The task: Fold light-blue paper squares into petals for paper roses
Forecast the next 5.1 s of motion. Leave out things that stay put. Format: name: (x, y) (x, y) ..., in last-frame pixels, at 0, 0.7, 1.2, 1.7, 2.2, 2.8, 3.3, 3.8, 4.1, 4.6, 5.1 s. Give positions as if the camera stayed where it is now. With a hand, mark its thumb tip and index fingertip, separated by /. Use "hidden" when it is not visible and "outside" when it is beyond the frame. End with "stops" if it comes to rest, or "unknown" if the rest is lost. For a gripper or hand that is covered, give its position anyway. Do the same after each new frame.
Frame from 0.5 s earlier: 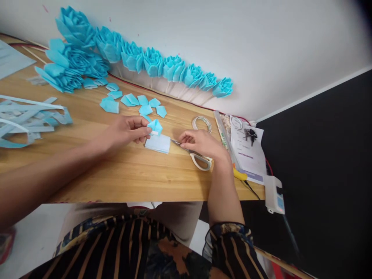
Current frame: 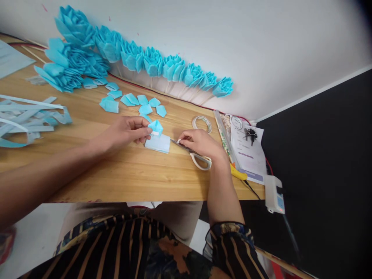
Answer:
small white piece of tape: (178, 141) (177, 146) (175, 150) (176, 150) (177, 139) (166, 130) (163, 132) (159, 133) hidden hidden hidden
left hand: (154, 131)/(149, 135) (154, 132)/(149, 136) (155, 132)/(149, 136) (154, 132)/(149, 135) (155, 132)/(149, 135) (155, 135)/(149, 138) (156, 135)/(151, 139) (157, 134)/(152, 141) (156, 134)/(151, 142) stops
right hand: (182, 141)/(179, 144) (181, 144)/(175, 143) (178, 154)/(173, 149) (180, 150)/(178, 152) (180, 138)/(180, 141) (169, 130)/(166, 135) (167, 131)/(165, 136) (165, 133)/(163, 137) (166, 132)/(163, 135) (163, 134)/(161, 137) (159, 139)/(157, 135)

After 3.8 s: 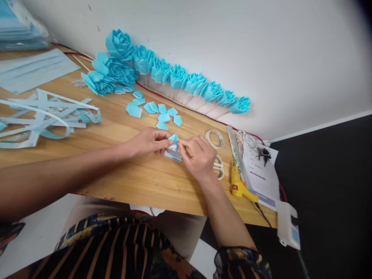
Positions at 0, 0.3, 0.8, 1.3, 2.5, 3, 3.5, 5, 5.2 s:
folded light-blue paper petal: (174, 140) (173, 141) (173, 141) (171, 142) (176, 142) (175, 148) (177, 140) stops
left hand: (175, 143)/(169, 148) (173, 143)/(168, 150) (174, 144)/(167, 151) (172, 142)/(166, 150) (174, 146)/(167, 150) (173, 152)/(164, 155) (175, 142)/(168, 146) (172, 142)/(167, 144) (172, 139)/(168, 143)
right hand: (182, 143)/(180, 146) (184, 142)/(180, 145) (180, 144)/(178, 147) (176, 147)/(173, 144) (178, 141)/(177, 129) (176, 143)/(176, 131) (178, 141)/(177, 129) (185, 137)/(181, 128) (174, 144)/(175, 129)

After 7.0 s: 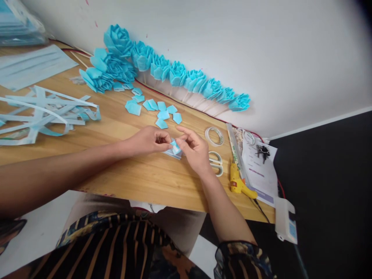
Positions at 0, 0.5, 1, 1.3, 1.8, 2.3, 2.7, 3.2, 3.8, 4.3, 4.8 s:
folded light-blue paper petal: (176, 146) (176, 138) (176, 139) (179, 138) (178, 138) (178, 142) (178, 138) (179, 141) (176, 145) (177, 138) (178, 138)
left hand: (172, 147)/(168, 150) (174, 141)/(167, 143) (173, 141)/(168, 144) (173, 142)/(169, 144) (173, 143)/(168, 145) (174, 143)/(169, 144) (173, 139)/(168, 142) (174, 145)/(170, 147) (171, 147)/(166, 150) (172, 142)/(167, 145) (173, 141)/(168, 144)
right hand: (176, 140)/(175, 128) (179, 138)/(179, 125) (180, 137)/(179, 123) (175, 142)/(175, 126) (176, 140)/(176, 125) (185, 134)/(180, 125) (182, 136)/(180, 126) (175, 140)/(177, 127) (174, 141)/(175, 127) (175, 140)/(176, 125) (177, 139)/(177, 127)

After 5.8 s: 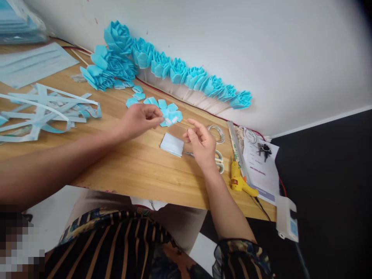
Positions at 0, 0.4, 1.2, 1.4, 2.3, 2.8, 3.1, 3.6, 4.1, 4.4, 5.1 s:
folded light-blue paper petal: (168, 119) (153, 105) stops
white-handled scissors: (217, 161) (217, 161) (217, 161) (217, 161) (217, 161) (217, 161) (217, 161) (217, 161) (217, 161) (213, 159) (226, 157)
thin white tape roll: (216, 133) (216, 133) (216, 133) (216, 133) (216, 133) (216, 133) (215, 133) (216, 133) (197, 140) (200, 131) (195, 125)
left hand: (164, 120)/(161, 123) (153, 106)/(156, 104) (167, 135)/(169, 135) (167, 136)/(169, 136) (168, 135)/(164, 138) (170, 135)/(165, 138) (186, 136)/(180, 141) (184, 136)/(178, 142) (194, 141)/(197, 141) (192, 134)/(189, 140) (190, 117)/(186, 137)
right hand: (188, 130)/(185, 121) (173, 143)/(174, 144) (178, 142)/(178, 143) (179, 142)/(179, 143) (215, 155)/(211, 151) (213, 141)/(211, 137) (213, 141)/(210, 139) (217, 138)/(213, 137) (207, 145)/(198, 142) (222, 151)/(214, 146) (222, 159)/(225, 147)

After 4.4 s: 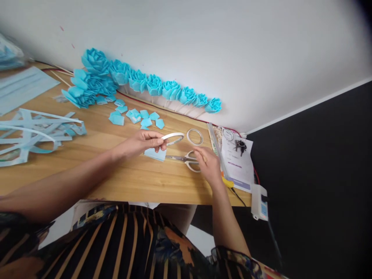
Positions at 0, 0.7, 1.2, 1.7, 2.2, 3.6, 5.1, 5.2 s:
white-handled scissors: (189, 160) (201, 157) (198, 146) (190, 160) (177, 176) (169, 170) (170, 180) (170, 179)
thin white tape roll: (173, 139) (165, 135) (175, 152) (169, 144) (168, 141) (170, 144) hidden (171, 149)
left hand: (165, 142)/(165, 147) (160, 130)/(160, 145) (166, 149)/(169, 154) (163, 140)/(151, 152) (162, 138)/(150, 152) (166, 157)/(162, 159) unknown
right hand: (196, 152)/(190, 148) (198, 159)/(201, 148) (195, 146)/(193, 133) (190, 163)/(178, 150) (182, 187)/(164, 169) (178, 177)/(154, 169) (176, 192)/(156, 175) (175, 191)/(155, 174)

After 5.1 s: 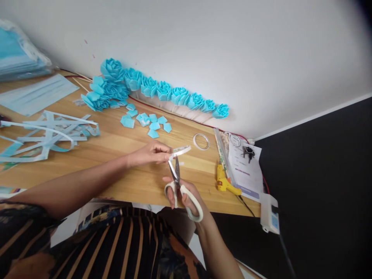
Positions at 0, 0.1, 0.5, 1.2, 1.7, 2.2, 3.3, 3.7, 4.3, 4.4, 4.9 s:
white-handled scissors: (177, 184) (177, 182) (176, 178) (181, 177) (176, 177) (211, 186) (191, 182) (184, 197) (175, 222) (175, 225) (163, 214)
thin white tape roll: hidden (181, 153) (182, 154) (184, 152) (180, 151) (183, 140) (181, 143) stops
right hand: (184, 196)/(164, 178) (183, 195)/(163, 177) (183, 190)/(160, 173) (187, 186)/(167, 175) (172, 199)/(172, 170) (224, 198)/(208, 187) (208, 187)/(203, 181) (212, 198)/(197, 190) (188, 198)/(183, 193) (191, 195)/(186, 193) (190, 192)/(181, 184)

